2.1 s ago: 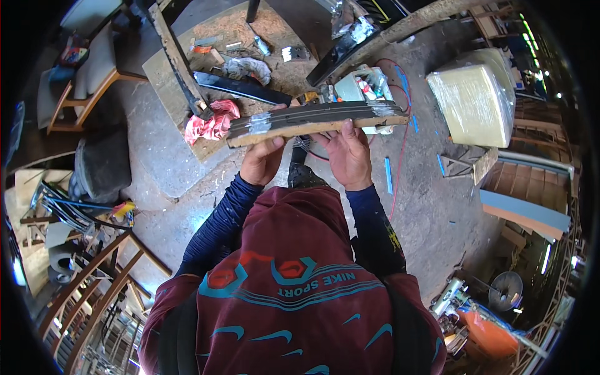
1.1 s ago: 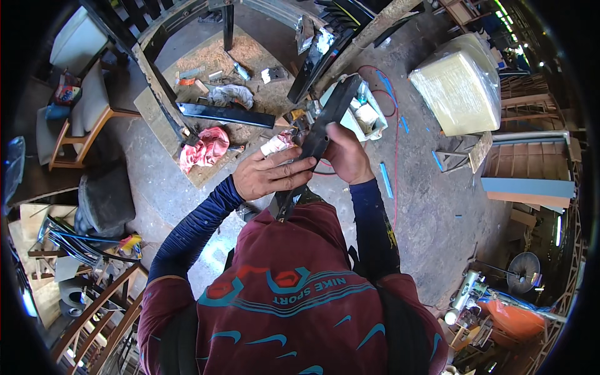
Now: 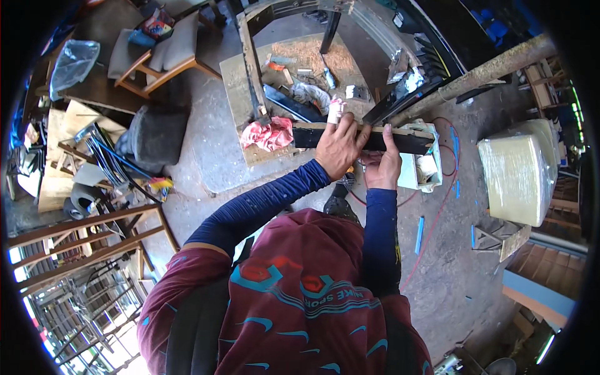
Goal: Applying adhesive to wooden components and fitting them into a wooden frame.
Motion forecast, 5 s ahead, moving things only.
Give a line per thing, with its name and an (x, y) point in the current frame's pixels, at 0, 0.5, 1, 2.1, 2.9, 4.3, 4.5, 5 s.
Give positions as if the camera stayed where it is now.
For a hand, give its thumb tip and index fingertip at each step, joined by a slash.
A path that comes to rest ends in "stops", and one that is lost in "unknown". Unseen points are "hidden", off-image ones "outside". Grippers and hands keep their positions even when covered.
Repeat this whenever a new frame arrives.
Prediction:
curved black wooden rail: (364, 138) (356, 122) (347, 108) (357, 103) (363, 102) (370, 98) stops
left hand: (359, 147)/(366, 121) (245, 114)/(232, 92) (316, 67)/(317, 56) (361, 114)/(363, 97) (365, 113)/(361, 92) (409, 82)/(393, 81) (410, 76)/(400, 79) (407, 81)/(394, 85)
right hand: (386, 128)/(380, 129) (387, 112)/(379, 112) (371, 98)/(366, 95) (410, 114)/(423, 109) (436, 95)/(436, 70) (407, 76)/(398, 71) (407, 81)/(398, 71) (425, 98)/(431, 71)

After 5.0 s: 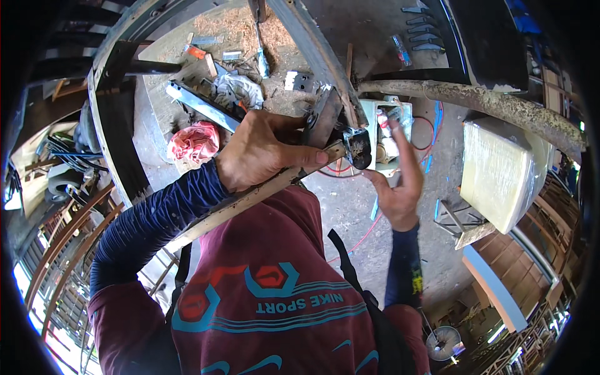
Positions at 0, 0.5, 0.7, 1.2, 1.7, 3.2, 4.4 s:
curved black wooden rail: (255, 190) (255, 181) (256, 178) (254, 176) (254, 175) (253, 183) (250, 177)
left hand: (324, 160)/(312, 142) (326, 152)/(310, 139) (326, 152)/(311, 136) (322, 148)/(313, 131) (317, 140)/(316, 128) (329, 150)/(326, 140) (328, 147)/(323, 138)
right hand: (358, 169)/(387, 124) (352, 156)/(365, 126) (345, 162)/(375, 101) (344, 167)/(379, 97) (337, 157)/(317, 119) (364, 161)/(381, 82) (353, 162)/(368, 109)

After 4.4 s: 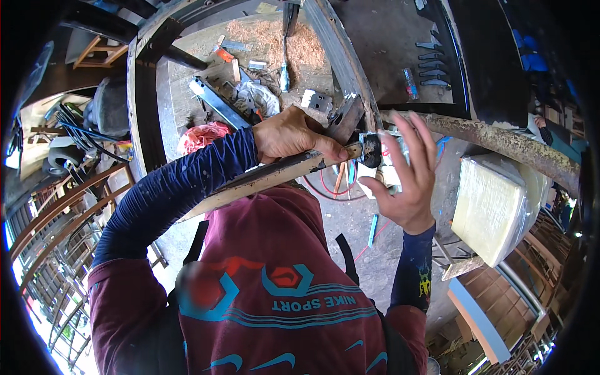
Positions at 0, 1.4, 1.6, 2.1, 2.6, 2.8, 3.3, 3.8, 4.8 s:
curved black wooden rail: (268, 175) (257, 182) (270, 178) (278, 189) (276, 195) (281, 195) (282, 207) (282, 185) (272, 188)
left hand: (344, 158)/(338, 152) (339, 178)/(328, 150) (354, 164)/(330, 124) (347, 160)/(337, 136) (337, 169)/(337, 142) (337, 167)/(340, 145) (342, 179)/(336, 154) (304, 191)/(300, 148) (295, 202)/(291, 171)
right hand: (364, 175)/(384, 129) (361, 157)/(340, 131) (366, 158)/(345, 133) (370, 161)/(351, 140) (377, 163)/(356, 141) (376, 165)/(357, 143) (372, 171)/(363, 146) (363, 165)/(352, 142) (362, 111)/(354, 102)

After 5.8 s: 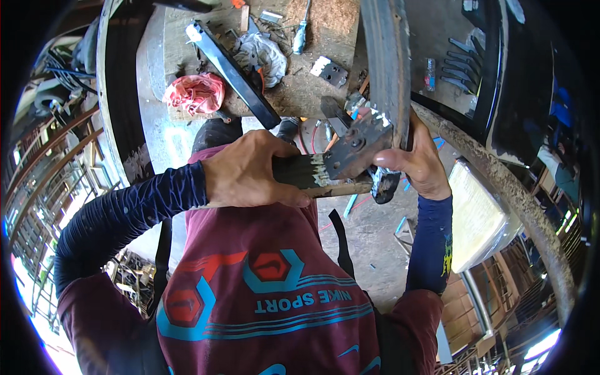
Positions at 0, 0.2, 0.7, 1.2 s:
left hand: (300, 201)/(293, 167) (296, 193)/(293, 157) (308, 193)/(297, 159) (309, 190)/(295, 163)
right hand: (385, 163)/(385, 94) (391, 214)/(397, 114) (361, 168)/(397, 130) (361, 175)/(396, 132)

